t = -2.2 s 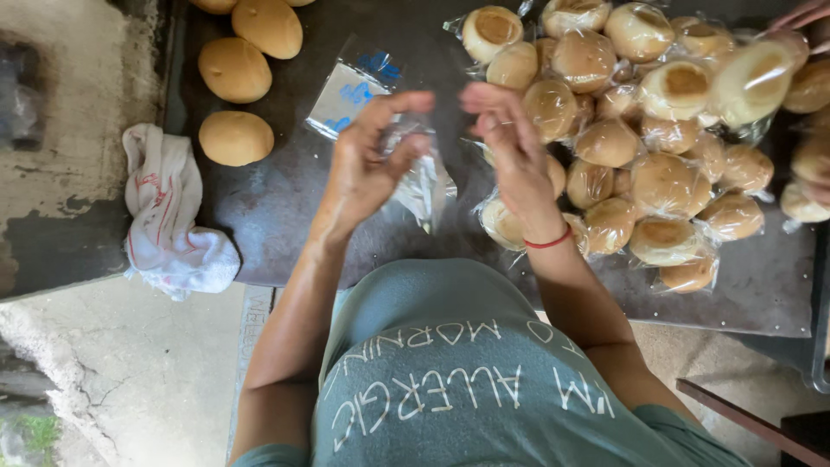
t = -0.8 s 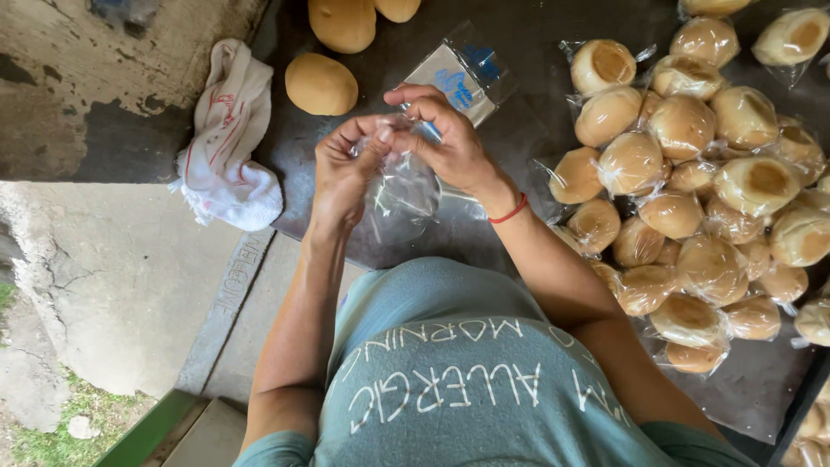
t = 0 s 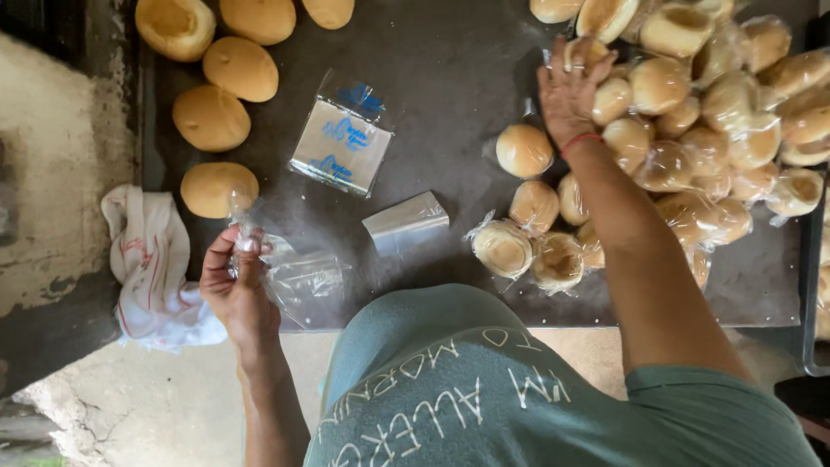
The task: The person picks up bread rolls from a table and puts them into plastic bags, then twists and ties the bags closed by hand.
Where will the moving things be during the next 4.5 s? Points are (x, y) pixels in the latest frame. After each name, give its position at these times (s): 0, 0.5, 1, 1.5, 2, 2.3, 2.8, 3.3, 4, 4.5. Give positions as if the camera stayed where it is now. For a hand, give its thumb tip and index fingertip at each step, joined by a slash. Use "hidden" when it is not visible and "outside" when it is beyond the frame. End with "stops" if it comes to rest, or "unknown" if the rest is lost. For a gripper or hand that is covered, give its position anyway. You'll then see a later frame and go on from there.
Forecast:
bunch of clear plastic bags: (279, 266) (341, 246) (192, 342) (197, 291) (196, 261) (221, 266) (261, 275) (300, 282) (312, 310) (319, 302)
golden bread roll: (218, 189) (218, 189) (184, 210) (255, 198) (252, 168) (237, 181) (287, 159) (282, 173) (321, 224) (334, 224)
bagged bread roll: (584, 56) (547, 23) outside outside stops
heap of bagged bread rolls: (674, 136) (639, 158) stops
left hand: (249, 242)/(241, 235) (332, 216)/(309, 197) (142, 348)/(119, 338) (219, 261)/(171, 217) (248, 237)/(231, 195) (220, 244)/(184, 188) (252, 209)/(243, 204) (258, 211)/(271, 206) (283, 234)/(289, 232) (277, 208)/(274, 208)
right hand: (549, 86)/(550, 68) (396, 184)/(393, 165) (206, 250)/(162, 208) (254, 197)/(217, 201) (264, 192)/(257, 158) (267, 207)/(237, 172) (319, 178)/(324, 183) (293, 237)/(287, 237) (300, 233)/(287, 221) (348, 232)/(346, 236)

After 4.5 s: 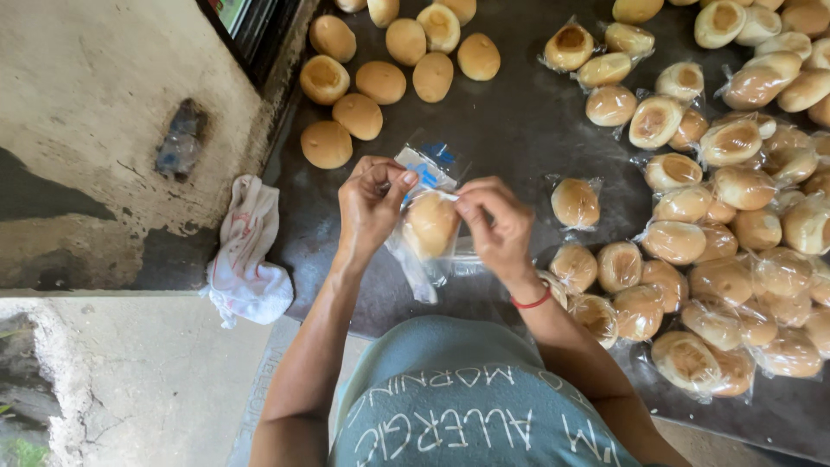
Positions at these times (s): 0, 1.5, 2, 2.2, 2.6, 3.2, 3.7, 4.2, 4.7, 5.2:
bunch of clear plastic bags: (412, 266) (447, 246) (449, 161) (416, 151) (439, 52) (526, 141) (479, 200) (442, 184) hidden hidden
golden bread roll: (429, 223) (593, 220) stops
golden bread roll: (637, 8) (637, 8) (637, 8) (637, 8) (632, 35) (697, 102) (553, 143) (504, 198) (486, 223) (475, 203)
bagged bread roll: (568, 48) (568, 48) (568, 48) (568, 48) (568, 48) (593, 160) (579, 135) stops
heap of bagged bread rolls: (713, 246) (713, 246) (713, 246) (713, 246) (713, 246) (631, 220) (689, 268) stops
left hand: (411, 177)/(407, 178) (450, 200)/(449, 206) (438, 158)/(437, 157) (415, 139)/(424, 136) (474, 47)/(485, 29) (549, 165)/(565, 156) (516, 167)/(529, 116) (478, 207)/(503, 158) (469, 198)/(484, 179) (461, 184)/(460, 187)
right hand: (468, 200)/(467, 201) (467, 196)/(484, 182) (494, 147)/(495, 134) (594, 46)/(620, 6) (613, 58)/(636, 26) (685, 94)/(710, 83) (560, 160)/(571, 121) (487, 223)/(510, 165) (526, 210)/(520, 209) (504, 205)/(508, 203)

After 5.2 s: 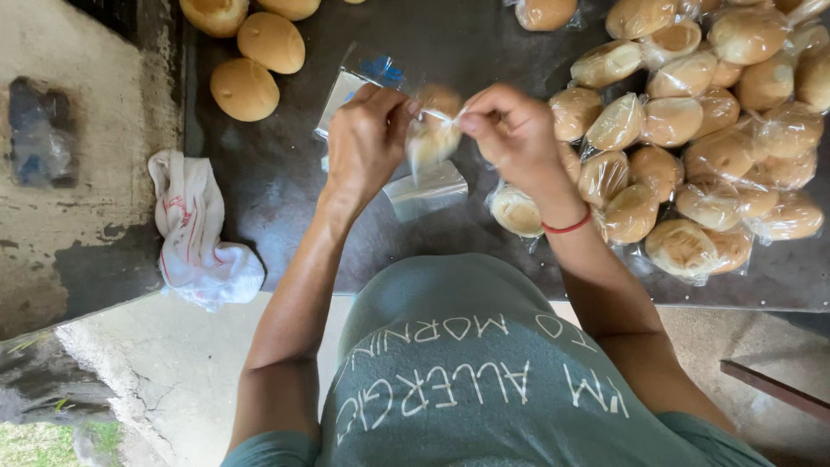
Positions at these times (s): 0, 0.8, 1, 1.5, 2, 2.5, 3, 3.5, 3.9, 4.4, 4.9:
bunch of clear plastic bags: hidden hidden (418, 187) (365, 170) (404, 186) (421, 110) (419, 148) (398, 126) (356, 103) (318, 29) (275, 83)
golden bread roll: (433, 127) (439, 135) (442, 133) (374, 96) (425, 164) (740, 58) (768, 85) stops
left hand: (409, 110)/(410, 113) (430, 113)/(430, 106) (429, 98)/(434, 102) (360, 69)/(360, 85) (432, 127)/(417, 129) (427, 88)/(401, 41) (397, 104)/(399, 101) (394, 98)/(398, 95) (365, 72)/(368, 85) (292, 12)/(276, 0) (304, 45)/(276, 5)
right hand: (463, 124)/(468, 121) (448, 116)/(448, 108) (439, 113)/(447, 93) (497, 77)/(498, 76) (431, 136)/(423, 125) (639, 92)/(665, 70) (475, 83)/(469, 87) (390, 94)/(416, 40) (378, 42)/(387, 40) outside outside

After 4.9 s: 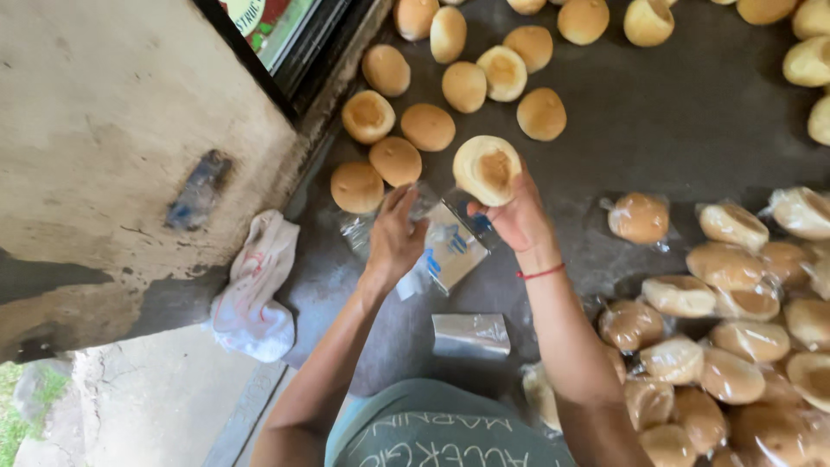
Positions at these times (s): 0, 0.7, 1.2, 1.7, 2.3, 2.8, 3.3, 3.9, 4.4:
bunch of clear plastic bags: (389, 240) (437, 269) (436, 358) (435, 387) (446, 392) (456, 397) (511, 362) (493, 372) (475, 347)
golden bread roll: (488, 170) (494, 264) (497, 371) (507, 305) (496, 359) (491, 367) (760, 419) stops
left hand: (425, 218)/(417, 184) (484, 295)/(503, 261) (475, 330)/(474, 315) (482, 325)/(477, 324) (499, 351)/(495, 343) (495, 332)/(495, 332) (537, 345)/(528, 312) (493, 337)/(490, 336) (464, 323)/(459, 300)
right hand: (505, 172)/(492, 149) (491, 285)/(513, 237) (524, 333)/(523, 337) (501, 368)/(506, 363) (509, 339)/(509, 332) (536, 377)/(539, 383) (565, 386)/(574, 364) (545, 352)/(568, 347) (539, 313)/(547, 314)

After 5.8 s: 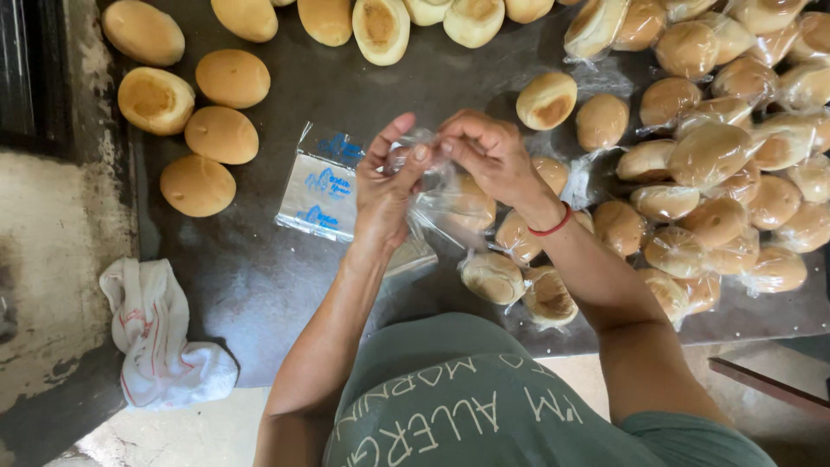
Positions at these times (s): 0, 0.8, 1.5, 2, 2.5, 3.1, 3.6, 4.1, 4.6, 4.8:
bunch of clear plastic bags: (434, 188) (287, 210) (296, 255) (276, 279) (297, 271) (391, 297) hidden hidden hidden hidden
golden bread roll: (546, 100) (546, 100) (441, 126) (399, 166) (361, 325) (355, 295) (342, 326) (376, 382) (400, 339) (381, 332)
pale roll with browned base: hidden (374, 88) (389, 183) (358, 208) hidden hidden (337, 390) stops
pale roll with browned base: hidden (383, 33) (372, 146) stops
pale bread roll: hidden (315, 95) (301, 170) stops
pale bread roll: hidden (328, 36) (309, 125) stops
pale oval bread roll: (381, 29) (253, 93) (248, 134) stops
left hand: (421, 154)/(404, 125) (303, 219)/(297, 199) (326, 254)/(312, 231) (314, 268)/(292, 246) (357, 252)/(335, 206) (345, 249)/(338, 207) (344, 252)/(355, 230) (351, 237)/(348, 229) (391, 244)/(385, 241) (375, 239)/(374, 224)
right hand: (447, 144)/(444, 143) (374, 61)/(388, 17) (436, 145)/(465, 85) (387, 156)/(411, 117) (369, 255)/(376, 176) (375, 241)/(345, 209) (404, 228)/(405, 226) (409, 227)/(412, 228) (385, 213)/(378, 213) (389, 206)/(386, 202)

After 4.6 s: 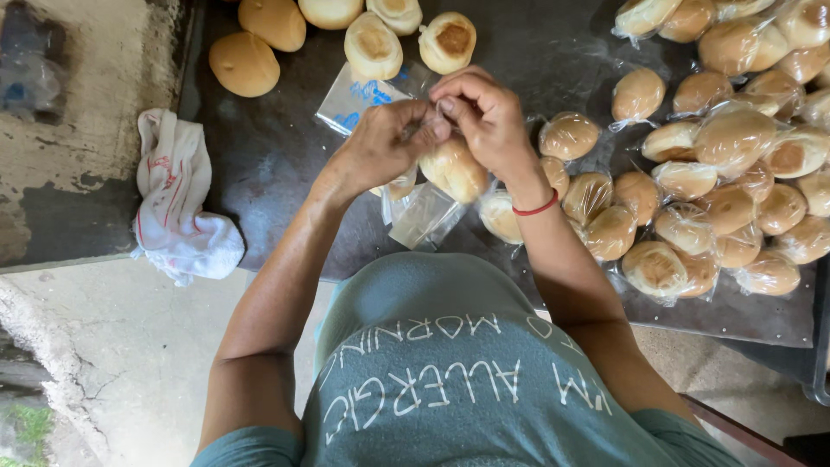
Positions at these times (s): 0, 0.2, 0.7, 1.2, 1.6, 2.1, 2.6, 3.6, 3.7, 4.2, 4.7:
bunch of clear plastic bags: hidden hidden (416, 176) hidden hidden hidden (401, 162) (431, 118) (436, 117) (435, 128) (419, 158)
golden bread roll: (453, 169) (438, 154) (430, 119) (413, 124) (432, 172) (431, 138) (463, 121) (577, 114) (632, 114) (626, 140) (626, 140)
left hand: (441, 134)/(434, 134) (430, 118)/(436, 98) (428, 97)/(431, 98) (402, 105)/(408, 104) (438, 131)/(434, 119) (426, 99)/(430, 101) (409, 85)/(412, 85) (458, 101)/(443, 40) (449, 100)/(430, 30) (407, 112)/(409, 111) (417, 142)/(414, 144)
right hand: (444, 100)/(437, 97) (447, 101)/(444, 98) (442, 102)/(442, 94) (426, 135)/(428, 132) (446, 114)/(445, 109) (445, 120)/(445, 96) (514, 107)/(516, 98) (632, 100)/(629, 94) (644, 88)/(650, 75) (480, 99)/(481, 100) (436, 121)/(440, 124)

